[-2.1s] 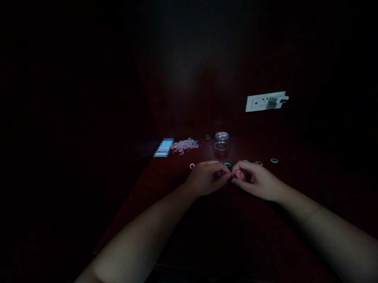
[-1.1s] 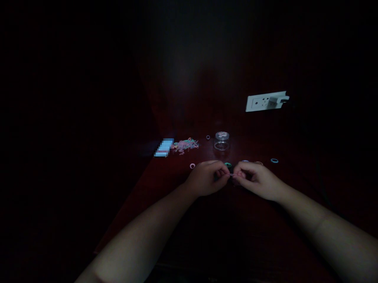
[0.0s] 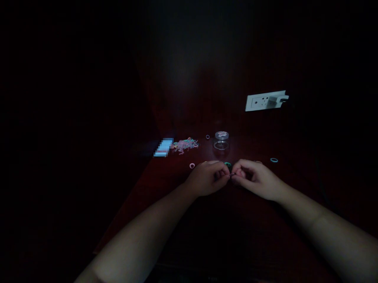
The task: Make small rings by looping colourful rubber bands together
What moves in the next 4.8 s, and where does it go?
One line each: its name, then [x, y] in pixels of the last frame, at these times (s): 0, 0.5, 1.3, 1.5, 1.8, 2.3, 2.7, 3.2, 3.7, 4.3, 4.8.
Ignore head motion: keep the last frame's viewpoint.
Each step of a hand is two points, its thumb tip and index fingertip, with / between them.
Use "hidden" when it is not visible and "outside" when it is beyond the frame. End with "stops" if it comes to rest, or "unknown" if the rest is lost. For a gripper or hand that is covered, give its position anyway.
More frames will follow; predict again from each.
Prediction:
right hand: [232, 177]/[235, 178] [232, 178]/[235, 179] [234, 178]/[238, 181] [234, 178]/[238, 180] [235, 174]/[238, 179] [235, 174]/[238, 179] [235, 175]/[238, 180] [239, 174]/[241, 178] [240, 176]/[239, 180] stops

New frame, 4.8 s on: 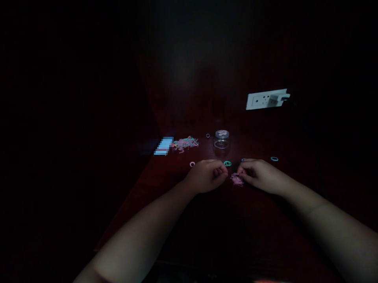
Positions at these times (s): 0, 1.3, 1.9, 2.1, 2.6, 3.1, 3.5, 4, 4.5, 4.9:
small pink rubber band: hidden hidden hidden [180, 152] [182, 151] [228, 171] stops
left hand: [225, 175]/[226, 176] [181, 153]/[182, 149] [180, 157]/[183, 154] [180, 156]/[182, 154] [183, 151]/[184, 148] [224, 170]/[221, 169] [224, 169]/[221, 168] [224, 171]/[226, 167] [225, 173]/[228, 168] [227, 176]/[229, 170]
right hand: [241, 176]/[240, 178] [240, 168]/[236, 172] [240, 168]/[236, 172] [239, 168]/[236, 172] [238, 168]/[238, 174] [232, 174]/[230, 172] [232, 174]/[231, 173] [232, 173]/[233, 176] stops

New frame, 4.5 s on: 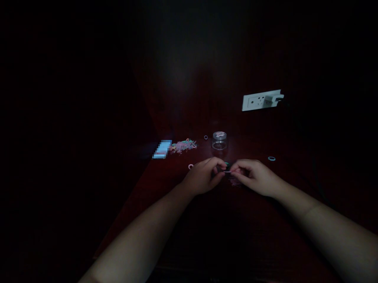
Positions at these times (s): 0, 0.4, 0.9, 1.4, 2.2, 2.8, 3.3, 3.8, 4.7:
left hand: [223, 175]/[226, 169] [226, 178]/[227, 171] [225, 175]/[227, 174] [226, 177]/[227, 174] [229, 179]/[226, 176] [231, 183]/[227, 173] [231, 183]/[230, 174] [229, 180]/[229, 175] [226, 177]/[228, 175]

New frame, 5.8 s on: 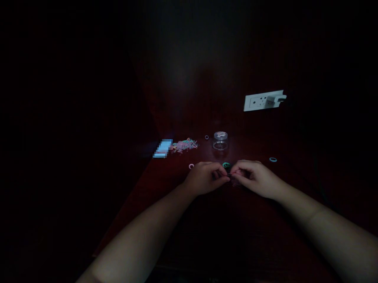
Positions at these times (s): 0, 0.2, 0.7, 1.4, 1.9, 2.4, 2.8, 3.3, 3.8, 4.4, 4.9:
right hand: [232, 174]/[233, 178] [232, 175]/[234, 179] [234, 173]/[235, 178] [231, 178]/[231, 178] [233, 176]/[233, 180] [234, 175]/[237, 178] [239, 175]/[239, 178] [241, 177]/[241, 180] [241, 177]/[237, 179] stops

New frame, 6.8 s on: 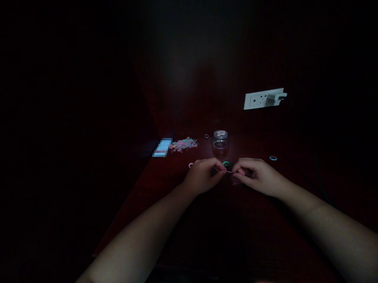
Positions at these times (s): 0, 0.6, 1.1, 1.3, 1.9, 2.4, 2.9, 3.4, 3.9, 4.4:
right hand: [234, 175]/[234, 176] [235, 175]/[235, 177] [236, 176]/[239, 178] [236, 177]/[239, 178] [235, 178]/[240, 179] [234, 178]/[237, 178] [235, 178]/[238, 180] [235, 178]/[238, 181] [235, 179]/[240, 181] [235, 176]/[237, 175]

